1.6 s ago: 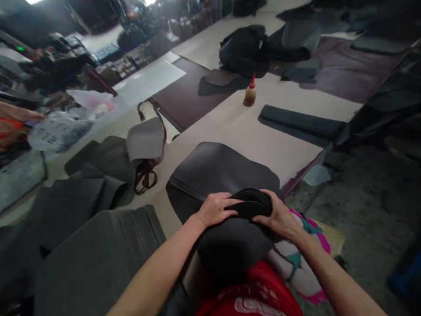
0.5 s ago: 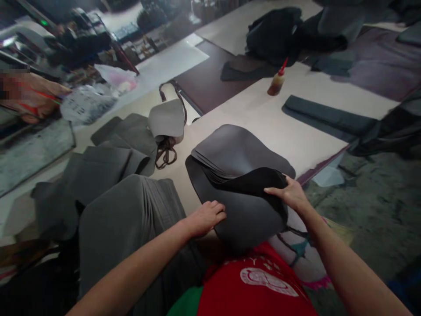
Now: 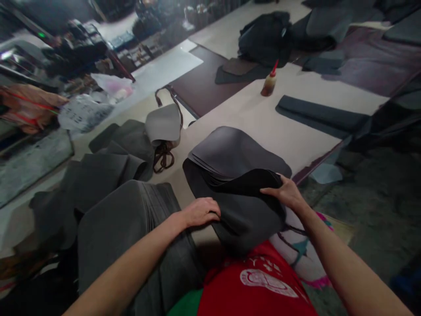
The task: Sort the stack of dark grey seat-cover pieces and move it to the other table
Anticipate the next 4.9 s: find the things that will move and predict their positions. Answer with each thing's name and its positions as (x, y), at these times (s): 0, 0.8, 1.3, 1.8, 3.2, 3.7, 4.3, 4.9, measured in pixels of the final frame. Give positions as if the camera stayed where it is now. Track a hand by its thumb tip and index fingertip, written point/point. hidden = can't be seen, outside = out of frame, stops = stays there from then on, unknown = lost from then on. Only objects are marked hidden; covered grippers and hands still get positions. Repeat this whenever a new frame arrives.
stack of dark grey seat-cover pieces: (237, 187) (240, 186) (239, 186) (239, 186) (246, 182) (240, 183) (244, 181) (244, 178)
left hand: (221, 219)/(220, 220) (238, 184)/(236, 177) (234, 182)/(236, 184) (238, 189)/(244, 179) (239, 179)/(231, 162) (214, 232)/(232, 212) (233, 191)/(233, 191) (246, 189)/(238, 181)
right hand: (262, 189)/(266, 179) (262, 189)/(266, 181) (263, 188)/(266, 180) (263, 188)/(266, 179) (261, 179)/(265, 174) (261, 180)/(266, 175) (259, 177)/(266, 165) (260, 174)/(270, 149)

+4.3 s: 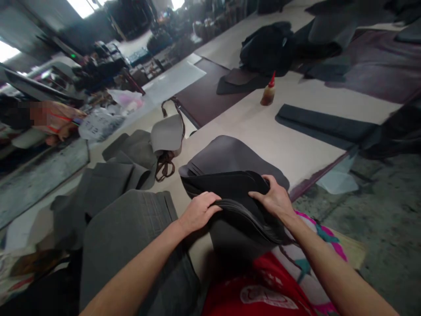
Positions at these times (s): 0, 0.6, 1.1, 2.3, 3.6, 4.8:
left hand: (222, 206)/(223, 205) (238, 203)/(230, 195) (236, 204)/(228, 196) (233, 211)/(228, 188) stops
right hand: (251, 191)/(260, 179) (251, 188)/(262, 164) (246, 193)/(239, 194) (243, 197)/(241, 202) (242, 195)/(241, 202) (240, 195)/(240, 203)

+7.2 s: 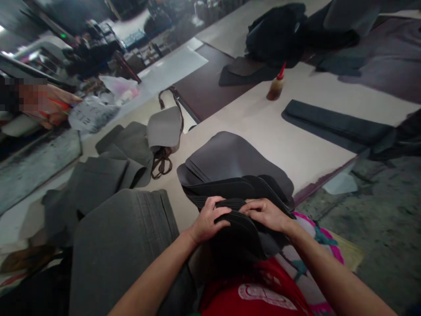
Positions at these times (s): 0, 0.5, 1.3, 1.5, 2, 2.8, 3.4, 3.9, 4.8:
left hand: (229, 222)/(231, 211) (230, 223)/(227, 214) (228, 220)/(223, 219) (229, 220)/(222, 219) (229, 222)/(224, 219) (228, 224)/(227, 222) (227, 225)/(228, 222) (225, 225)/(226, 222) (228, 223)/(226, 218)
right hand: (248, 214)/(240, 217) (246, 215)/(238, 216) (242, 235)/(234, 222) (243, 237)/(235, 224) (244, 235)/(237, 227) (244, 237)/(237, 227) (245, 233)/(236, 225) (246, 231)/(237, 225) (242, 219)/(233, 216)

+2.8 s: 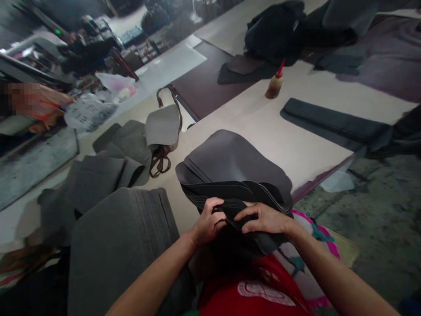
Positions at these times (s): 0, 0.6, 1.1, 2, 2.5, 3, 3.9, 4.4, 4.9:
left hand: (226, 221)/(226, 220) (226, 222)/(227, 220) (224, 222)/(225, 219) (227, 220)/(225, 215) (227, 221)/(225, 212) (227, 220)/(225, 211) (228, 222)/(224, 212) (229, 222)/(224, 212) (227, 223)/(221, 208)
right hand: (243, 233)/(235, 223) (243, 230)/(235, 222) (244, 228)/(235, 222) (240, 216)/(232, 213) (243, 219)/(237, 223) (243, 219)/(238, 223) (241, 219)/(237, 222) (242, 217)/(237, 217) (241, 216)/(235, 217)

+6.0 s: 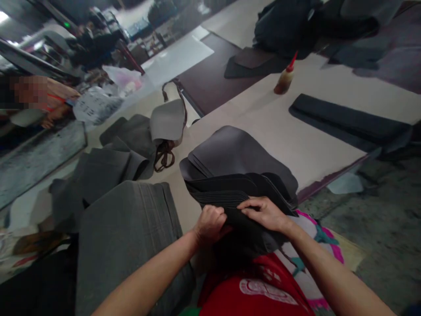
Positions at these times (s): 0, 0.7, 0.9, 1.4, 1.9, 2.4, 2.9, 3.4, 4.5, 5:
left hand: (231, 229)/(226, 218) (241, 190)/(235, 191) (242, 183)/(237, 184) (219, 248)/(233, 229) (216, 232)/(226, 234) (219, 222)/(227, 221) (227, 200)/(227, 202) (226, 206)/(224, 202) (226, 209)/(221, 199) (225, 208)/(221, 198)
right hand: (244, 211)/(237, 211) (251, 188)/(246, 178) (247, 191)/(246, 167) (246, 186)/(243, 165) (246, 185)/(243, 165) (246, 186)/(244, 165) (246, 184)/(240, 169) (251, 182)/(243, 189) (252, 189)/(246, 194) (250, 189)/(245, 188)

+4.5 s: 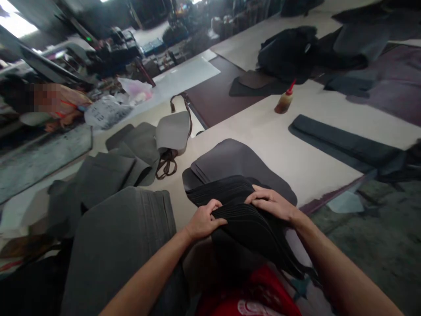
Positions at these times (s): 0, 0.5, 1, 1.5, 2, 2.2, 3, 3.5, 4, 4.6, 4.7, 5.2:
left hand: (226, 222)/(222, 211) (225, 221)/(221, 211) (226, 222)/(221, 210) (226, 222)/(221, 210) (226, 221)/(223, 206) (228, 221)/(231, 205) (228, 220)/(234, 211) (228, 221)/(234, 211) (228, 220)/(234, 211) (228, 217)/(233, 208) (230, 212)/(234, 203) (234, 184)/(236, 171)
right hand: (252, 204)/(247, 208) (250, 204)/(245, 202) (249, 205)/(247, 207) (249, 204)/(247, 207) (250, 206)/(246, 207) (250, 206)/(247, 206) (252, 206)/(247, 207) (253, 207)/(247, 208) (255, 212)/(247, 206) (255, 219)/(239, 191) (256, 212)/(241, 184) (242, 190)/(240, 175)

